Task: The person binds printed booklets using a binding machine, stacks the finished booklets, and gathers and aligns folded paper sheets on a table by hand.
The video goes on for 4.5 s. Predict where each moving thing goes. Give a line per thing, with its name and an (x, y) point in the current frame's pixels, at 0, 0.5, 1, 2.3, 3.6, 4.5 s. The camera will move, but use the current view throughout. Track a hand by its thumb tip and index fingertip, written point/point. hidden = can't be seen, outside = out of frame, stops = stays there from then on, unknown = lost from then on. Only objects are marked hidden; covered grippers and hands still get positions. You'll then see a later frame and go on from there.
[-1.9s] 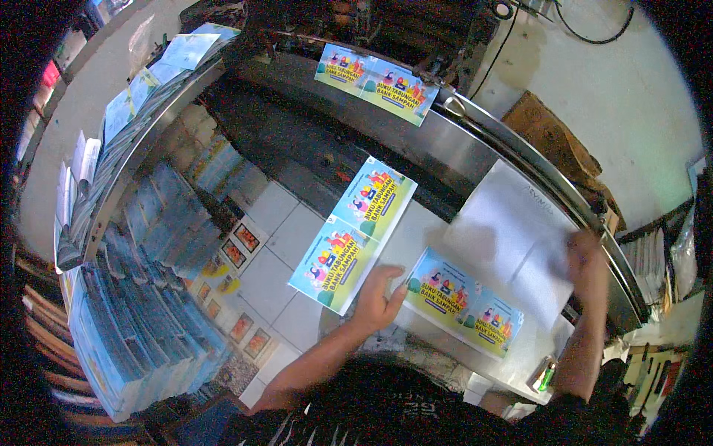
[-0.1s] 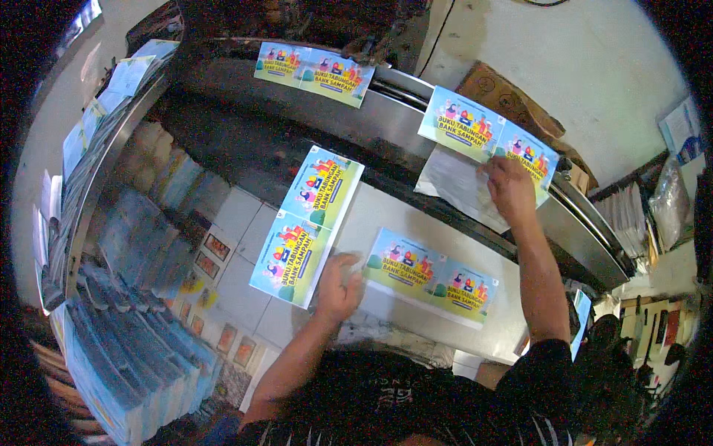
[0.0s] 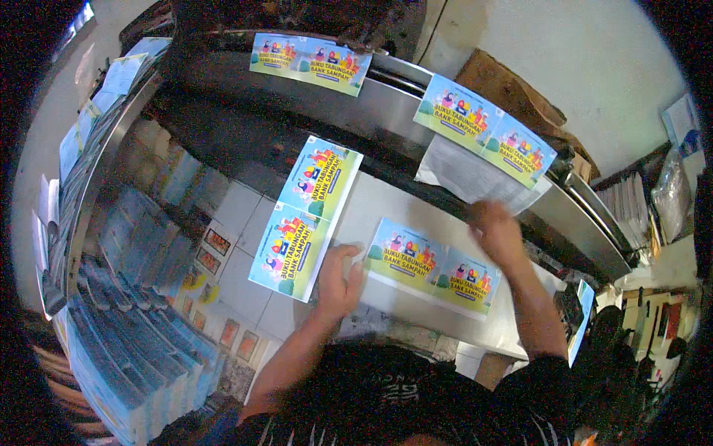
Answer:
folded blue and yellow booklet: (432, 265) (424, 292) (424, 295) (311, 63) hidden hidden
folded blue and yellow booklet: hidden hidden hidden (536, 74) (313, 66) hidden
right hand: (474, 230)/(472, 211) (433, 341)/(439, 302) (435, 339)/(438, 310) (572, 146)/(569, 120) (449, 253)/(451, 232) (428, 338)/(434, 309)

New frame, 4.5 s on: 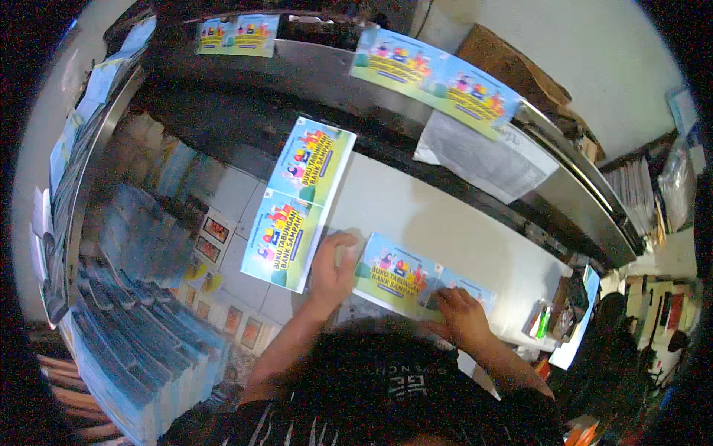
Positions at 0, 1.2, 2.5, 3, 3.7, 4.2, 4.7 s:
folded blue and yellow booklet: (423, 284) (483, 105) (303, 48) (218, 75) (370, 255) (419, 284) (400, 319)
left hand: (350, 250)/(348, 239) (316, 258)/(303, 222) (272, 41)/(278, 45) (195, 84)/(193, 80) (338, 246)/(336, 209) (328, 284)/(324, 235) (300, 300)/(304, 264)
right hand: (430, 325)/(437, 295) (449, 210)/(447, 187) (466, 266)/(465, 246) (536, 384)/(527, 301) (483, 301)/(504, 260) (525, 278)/(521, 262) (525, 271)/(512, 257)

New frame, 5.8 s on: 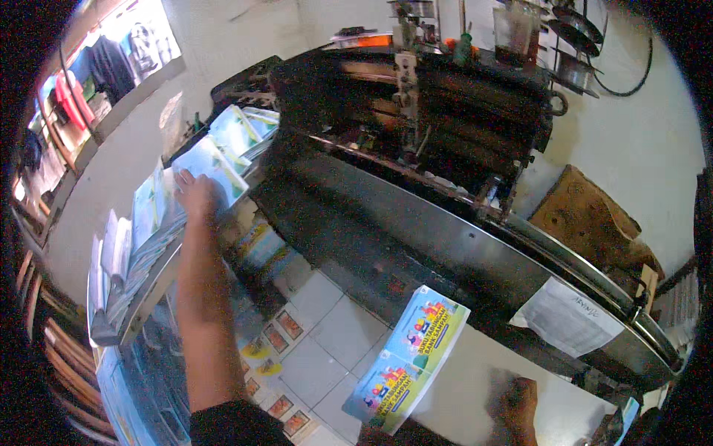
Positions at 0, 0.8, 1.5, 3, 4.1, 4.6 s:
thick stack of folded blue booklets: (408, 357) (408, 357) (408, 357) (505, 402) (525, 408) (539, 394)
left hand: (202, 178)/(196, 173) (407, 85)/(388, 73) (404, 200)/(380, 195) (449, 406)/(444, 369) (503, 421)/(522, 384) (494, 409)/(489, 377)
right hand: (505, 397)/(514, 379) (498, 396)/(508, 383) (503, 392)/(514, 374) (542, 410)/(557, 389) (533, 419)/(558, 391) (540, 417)/(564, 373)

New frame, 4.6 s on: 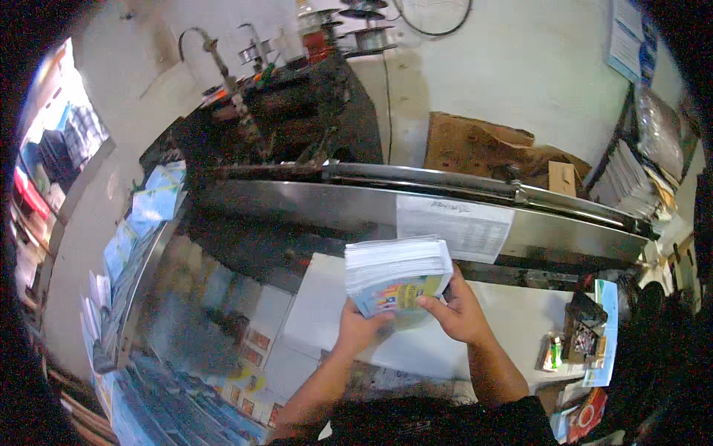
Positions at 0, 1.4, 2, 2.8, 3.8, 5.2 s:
thick stack of folded blue booklets: (398, 277) (395, 283) (397, 286) (390, 291) (400, 283) (423, 276)
left hand: (393, 316)/(377, 289) (411, 322)/(383, 285) (419, 324)/(382, 279) (419, 326)/(375, 281) (422, 333)/(375, 281) (415, 332)/(369, 288)
right hand: (418, 300)/(430, 257) (399, 329)/(403, 232) (382, 311)/(387, 251) (375, 306)/(365, 237) (394, 365)/(382, 252) (552, 225)/(523, 183)

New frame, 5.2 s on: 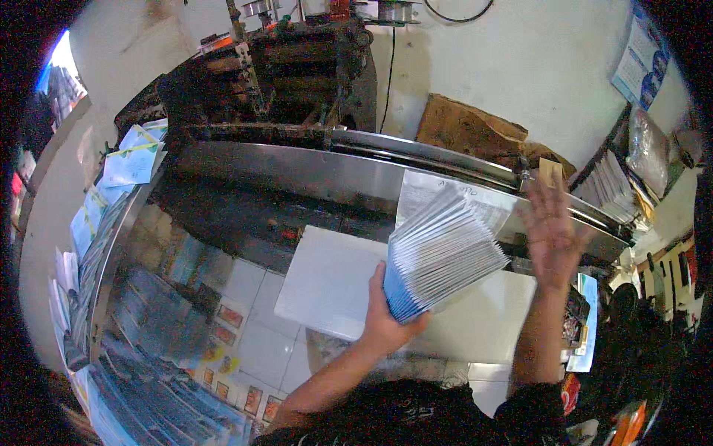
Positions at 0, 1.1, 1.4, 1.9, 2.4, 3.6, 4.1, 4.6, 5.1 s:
thick stack of folded blue booklets: (440, 256) (386, 300) (394, 300) (406, 280) (406, 293) (423, 279) (432, 305) (432, 279) (407, 299)
left hand: (428, 314)/(380, 266) (347, 315)/(308, 267) (354, 318)/(322, 273) (352, 300)/(330, 269) (355, 311)/(329, 276) (394, 327)/(378, 286) (410, 342)/(376, 289) (408, 322)/(389, 289) (409, 316)/(411, 286)
right hand: (578, 218)/(550, 176) (443, 315)/(442, 287) (459, 311)/(455, 280) (458, 302)/(469, 276) (461, 312)/(480, 275) (420, 323)/(426, 285) (430, 333)/(428, 314) (429, 316)/(436, 288) (457, 322)/(471, 279)

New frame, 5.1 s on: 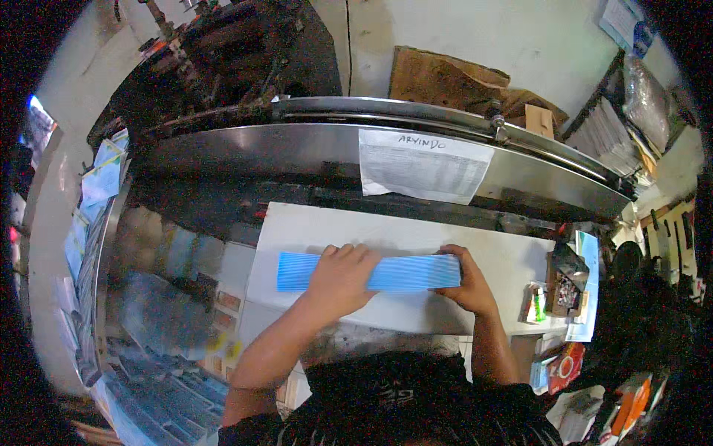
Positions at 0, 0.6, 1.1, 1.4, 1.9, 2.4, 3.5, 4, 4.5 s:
folded blue and yellow booklet: hidden hidden (392, 269) (392, 267) (389, 277) (415, 51) (249, 122) stops
folded blue and yellow booklet: hidden hidden hidden hidden hidden (389, 278) (383, 273) (397, 80) (368, 121)
left hand: (374, 291)/(374, 259) (315, 295)/(287, 260) (324, 260)/(313, 250) (328, 254)/(320, 255) (279, 226)/(265, 224) (286, 231)/(266, 227) (289, 220)/(271, 228) stops
right hand: (432, 293)/(443, 246) (433, 288)/(460, 247) (453, 278)/(465, 252) (398, 309)/(403, 273) (396, 325)/(398, 290) (448, 93)/(426, 73) (413, 303)/(405, 280) (437, 115)/(413, 96) (407, 322)/(398, 281)

